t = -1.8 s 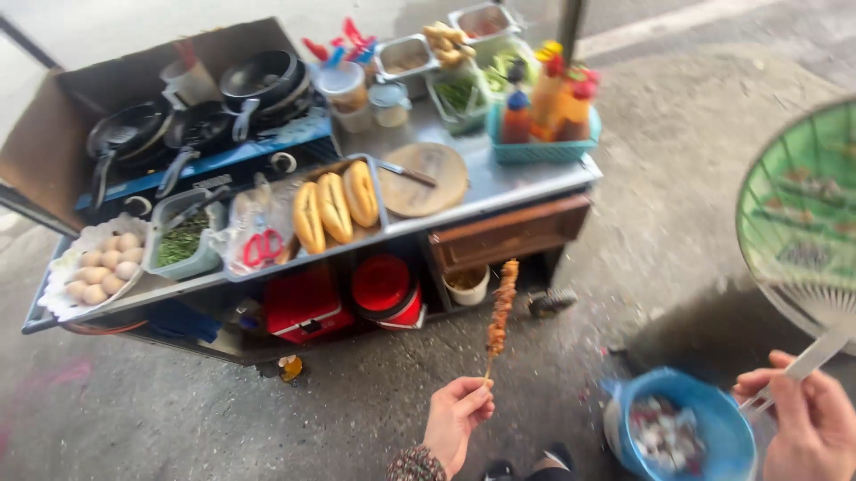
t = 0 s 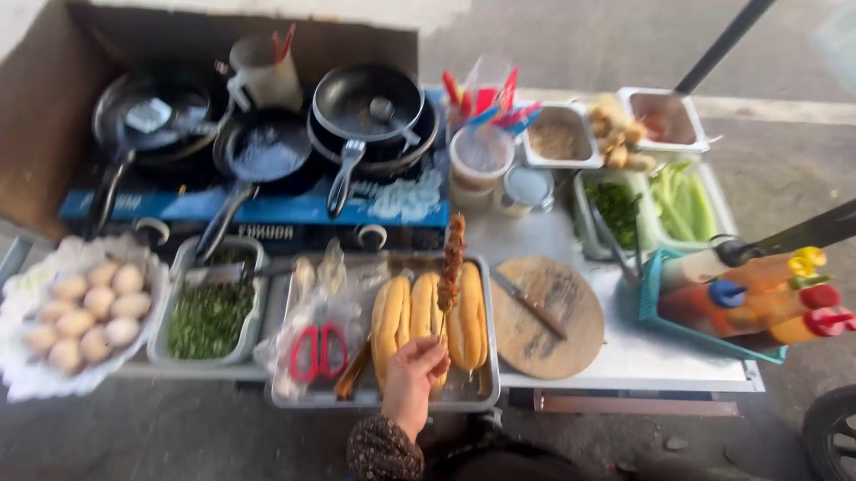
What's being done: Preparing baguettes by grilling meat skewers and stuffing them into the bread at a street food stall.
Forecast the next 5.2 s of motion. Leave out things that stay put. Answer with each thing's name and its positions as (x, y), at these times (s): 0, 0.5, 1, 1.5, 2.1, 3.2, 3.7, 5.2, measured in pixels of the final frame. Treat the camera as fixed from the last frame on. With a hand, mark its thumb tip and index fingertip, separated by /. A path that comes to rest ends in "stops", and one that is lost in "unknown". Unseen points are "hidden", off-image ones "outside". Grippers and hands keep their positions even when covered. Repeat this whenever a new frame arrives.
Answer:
red-handled scissors: (318, 341) (310, 347) (364, 384) (593, 416) outside outside outside outside
browned meat skewer: (452, 263) (323, 313) (306, 306) (523, 354) outside outside hidden outside
left hand: (443, 349)/(445, 342) (338, 414)/(336, 404) (315, 406)/(315, 397) (474, 449)/(479, 440) outside outside outside outside

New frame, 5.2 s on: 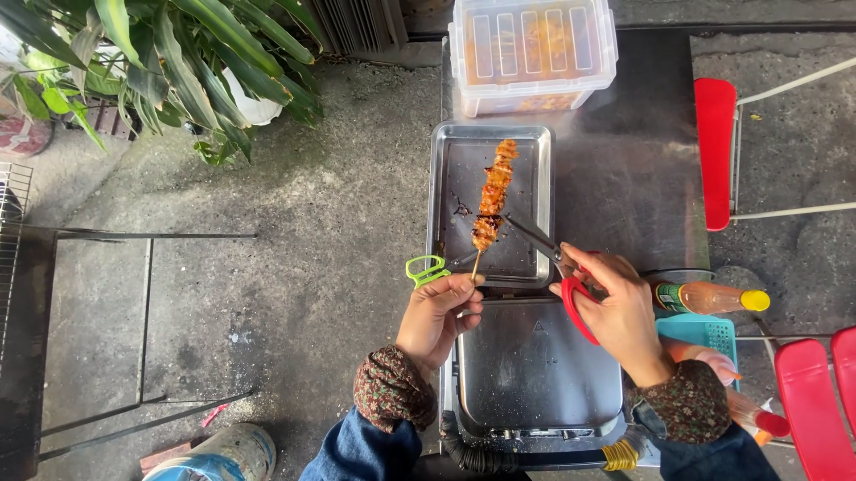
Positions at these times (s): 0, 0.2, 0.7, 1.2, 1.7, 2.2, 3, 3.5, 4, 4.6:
red-handled scissors: (562, 265) (561, 258) (578, 252) (561, 247) (564, 257) (574, 260) (342, 404) outside outside (20, 252)
browned meat skewer: (494, 196) (506, 198) (523, 199) (519, 196) (517, 187) (509, 182) (211, 427) outside outside outside
left hand: (472, 284)/(481, 281) (474, 288)/(481, 288) (470, 289)/(480, 288) (472, 282)/(478, 279) (480, 273)/(484, 268) (483, 264)/(486, 262) outside outside (71, 401)/(88, 388) (50, 390)/(67, 381)
right hand: (551, 285)/(561, 247) (562, 275)/(559, 244) (590, 263)/(574, 234) (583, 266)/(566, 232) (562, 277)/(563, 242) (553, 270)/(559, 248) (337, 413)/(336, 385) outside (1, 321)/outside (36, 268)/(31, 245)

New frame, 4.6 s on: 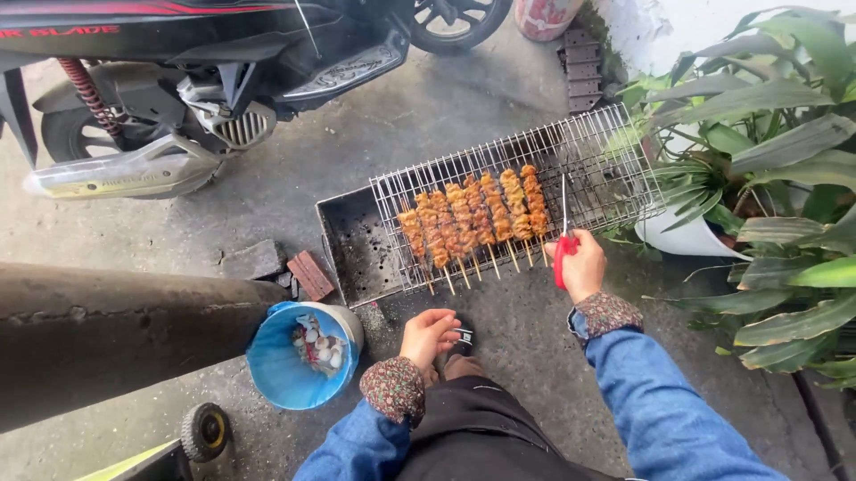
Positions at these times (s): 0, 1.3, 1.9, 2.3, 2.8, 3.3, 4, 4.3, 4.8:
red-handled scissors: (563, 240) (610, 180) stops
browned meat skewer: (534, 200) (533, 203) (533, 203) (533, 203) (533, 203) (533, 203) (553, 197) stops
left hand: (453, 318)/(455, 315) (443, 306)/(442, 301) (453, 294)/(451, 290) (458, 289)/(455, 286) (447, 293)/(442, 289) (440, 299)/(437, 296) (451, 298)/(448, 295) (461, 296)/(459, 292) (451, 299)/(449, 295)
right hand: (545, 249)/(565, 236) (464, 287)/(465, 289) (473, 276)/(477, 278) (480, 281)/(478, 281) (476, 280)/(477, 280) (463, 286)/(464, 284) (555, 256)/(558, 254) (544, 254)/(545, 250) (509, 269)/(507, 268)

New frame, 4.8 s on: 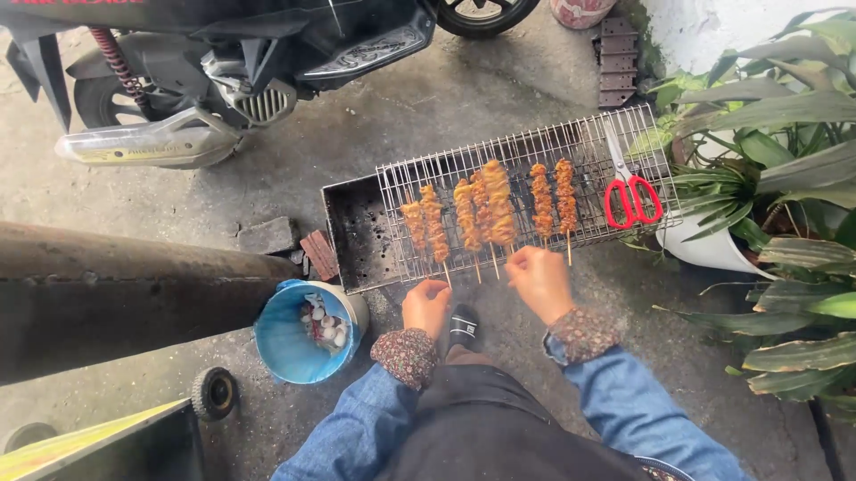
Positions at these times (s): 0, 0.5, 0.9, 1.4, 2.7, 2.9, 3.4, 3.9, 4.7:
pale yellow meat skewer: (499, 202) (452, 220) stops
left hand: (449, 291)/(448, 287) (443, 292)/(441, 287) (458, 288)/(452, 286) (453, 287)/(453, 285) (398, 301)/(400, 300) (412, 301)/(414, 299) (431, 313)/(433, 311) (460, 311)/(461, 309) (439, 316)/(440, 314)
right hand: (511, 266)/(509, 265) (476, 270)/(478, 270) (483, 275)/(482, 272) (485, 271)/(484, 269) (430, 280)/(436, 286) (452, 285)/(459, 289) (502, 268)/(505, 270) (523, 265)/(525, 261) (509, 267)/(511, 265)

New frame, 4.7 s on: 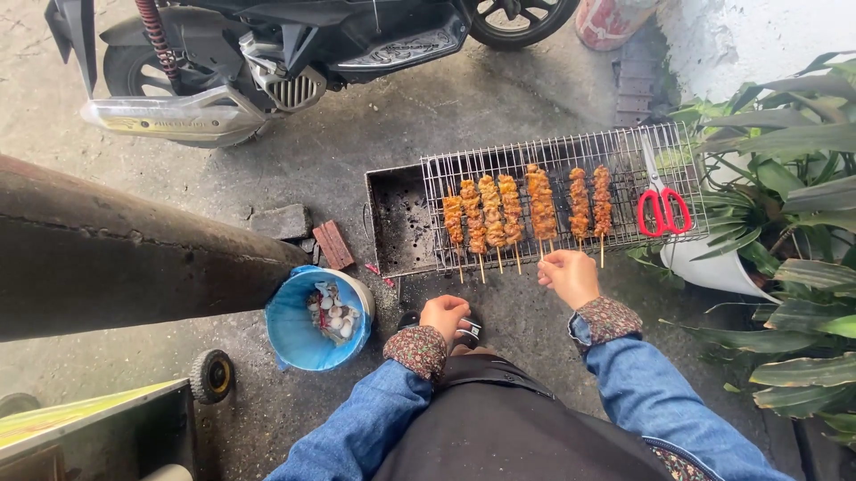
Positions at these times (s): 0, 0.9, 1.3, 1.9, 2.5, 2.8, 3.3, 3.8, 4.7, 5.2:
red-handled scissors: (658, 192) (660, 191) (654, 197) (587, 207) (579, 206) (577, 227) (599, 238) (584, 243) (658, 205) (658, 205)
left hand: (467, 307)/(468, 306) (474, 302)/(475, 301) (528, 291)/(518, 287) (554, 274)/(548, 270) (554, 275)/(549, 268) (555, 274)/(550, 268) (552, 273)/(547, 267) (553, 274)/(548, 269) (503, 281)/(496, 278) (487, 276)/(480, 272)
right hand: (540, 265)/(541, 263) (648, 224)/(667, 212) (648, 223)/(660, 193) (595, 221)/(594, 197) (587, 216)/(585, 194) (570, 234)/(574, 213) (598, 248)/(600, 221) (590, 251)/(587, 228) (534, 262)/(529, 260) (497, 269)/(497, 268)

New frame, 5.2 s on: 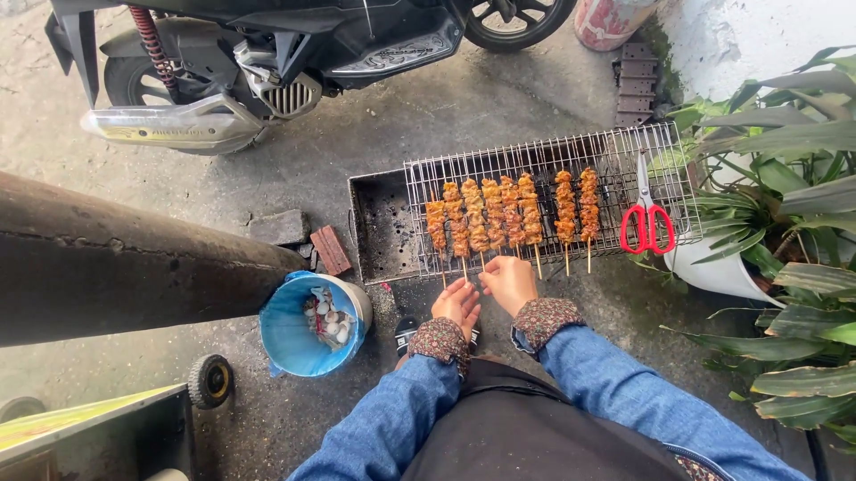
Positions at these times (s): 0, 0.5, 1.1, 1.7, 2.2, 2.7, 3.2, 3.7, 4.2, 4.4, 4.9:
orange meat skewer: (530, 210) (530, 210) (530, 210) (530, 210) (530, 210) (530, 210) (524, 209) (531, 214) (568, 198) (549, 200) hidden
reddish meat skewer: (511, 211) (511, 211) (511, 211) (511, 211) (507, 210) (507, 214) (507, 214) (507, 214) (531, 207) (532, 209) hidden
left hand: (473, 282)/(466, 278) (469, 281)/(462, 278) (467, 284)/(462, 281) (469, 287)/(463, 284) (457, 309)/(453, 304) (453, 324)/(449, 319) (468, 316)/(464, 311) (520, 288)/(509, 280) (543, 280)/(536, 275) (550, 278)/(543, 272) (429, 345)/(432, 337)
right hand: (481, 275)/(482, 274) (497, 272)/(501, 271) (498, 270)/(499, 271) (494, 264)/(494, 264) (508, 269)/(511, 269) (512, 271)/(512, 268) (528, 264)/(532, 261) (534, 272)/(533, 267) (565, 262)/(565, 258) (555, 264)/(559, 258) (523, 256)/(530, 263)

